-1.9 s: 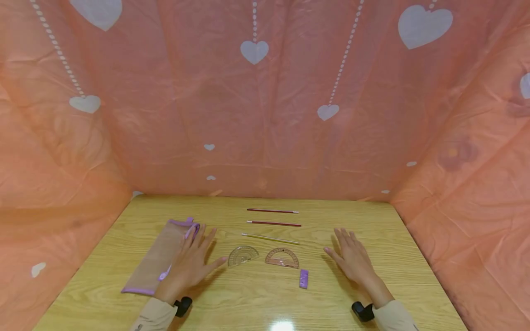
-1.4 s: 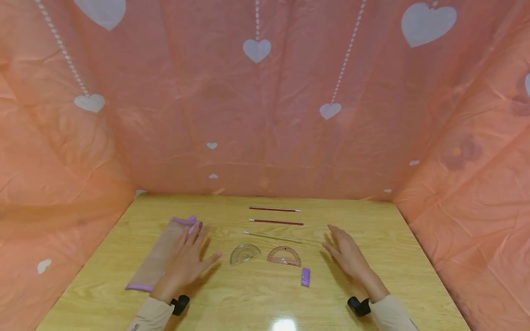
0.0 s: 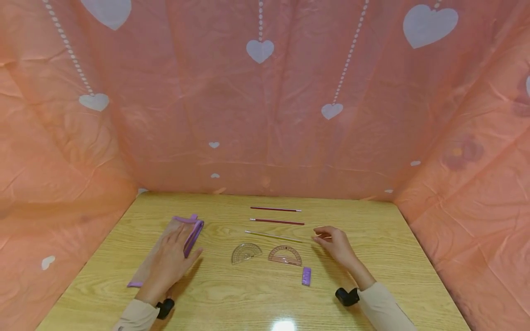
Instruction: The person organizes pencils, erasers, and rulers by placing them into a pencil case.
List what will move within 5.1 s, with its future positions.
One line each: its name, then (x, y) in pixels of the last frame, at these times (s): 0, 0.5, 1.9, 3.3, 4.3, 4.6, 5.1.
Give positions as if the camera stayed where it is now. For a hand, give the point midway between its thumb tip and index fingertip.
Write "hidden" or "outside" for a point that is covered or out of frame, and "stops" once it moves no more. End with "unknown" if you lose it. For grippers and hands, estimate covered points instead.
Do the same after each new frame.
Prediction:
left hand: (194, 237) (190, 240) (188, 243) (190, 242) (185, 246) stops
right hand: (312, 235) (306, 236) (297, 238) stops

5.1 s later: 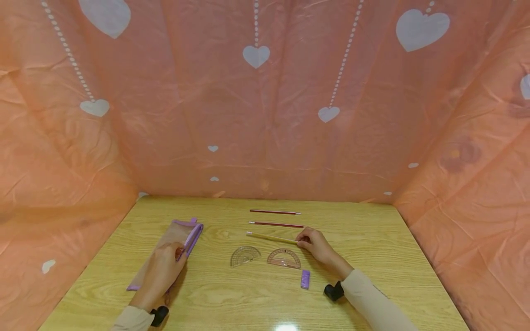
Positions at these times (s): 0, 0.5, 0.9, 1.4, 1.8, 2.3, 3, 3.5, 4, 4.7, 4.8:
yellow pencil: (274, 238) (274, 237) (273, 236) (272, 237) (270, 237) (268, 238) (261, 239) (255, 239) (252, 239) (246, 239) (245, 239)
right hand: (294, 242) (294, 242) (293, 241) (292, 242) (291, 242) (289, 244) (282, 245) (277, 245) (272, 245) (266, 246) (265, 246)

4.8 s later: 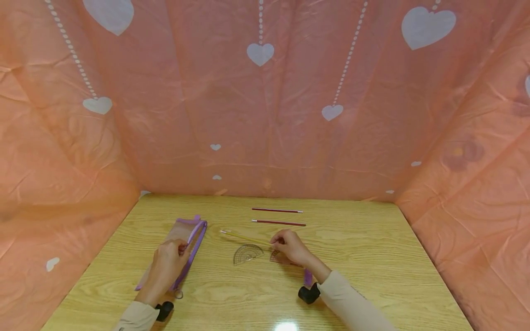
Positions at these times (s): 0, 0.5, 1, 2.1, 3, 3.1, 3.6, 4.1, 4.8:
yellow pencil: (248, 237) (243, 239) (236, 240) (223, 239) (216, 237) (214, 237) (210, 238) (204, 240) (201, 239)
right hand: (268, 245) (263, 247) (255, 247) (242, 248) (232, 247) (231, 247) (225, 249) (218, 249) (212, 248)

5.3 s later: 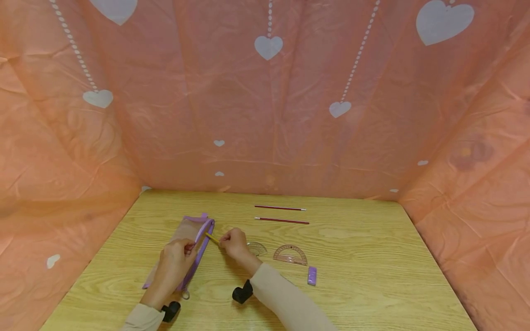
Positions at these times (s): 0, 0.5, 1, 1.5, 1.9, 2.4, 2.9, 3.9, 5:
yellow pencil: (205, 234) (204, 233) (203, 233) (203, 234) (202, 236) (200, 239) (199, 241) (197, 248) (197, 249)
right hand: (215, 244) (215, 245) (212, 246) (210, 247) (209, 249) (206, 252) (203, 253) (197, 256) (196, 254)

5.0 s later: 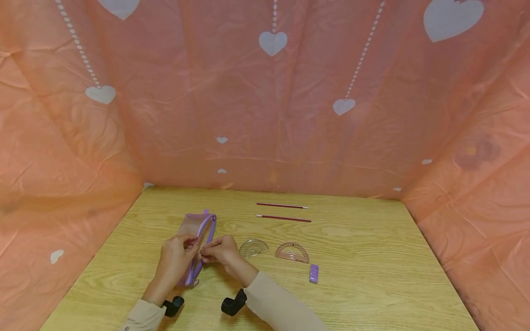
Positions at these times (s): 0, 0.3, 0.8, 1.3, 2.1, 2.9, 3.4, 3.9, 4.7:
right hand: (198, 251) (202, 248) (211, 241) (222, 235) (235, 227) (252, 222) (263, 218) (273, 218) (285, 214)

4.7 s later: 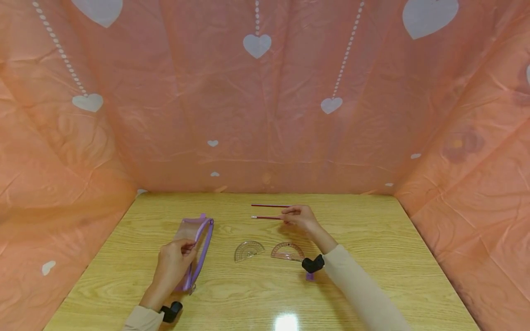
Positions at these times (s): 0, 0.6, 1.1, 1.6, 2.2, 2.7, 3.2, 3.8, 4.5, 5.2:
right hand: (279, 215) (286, 212) (291, 211) (293, 211) (293, 213) (293, 215) (292, 219) stops

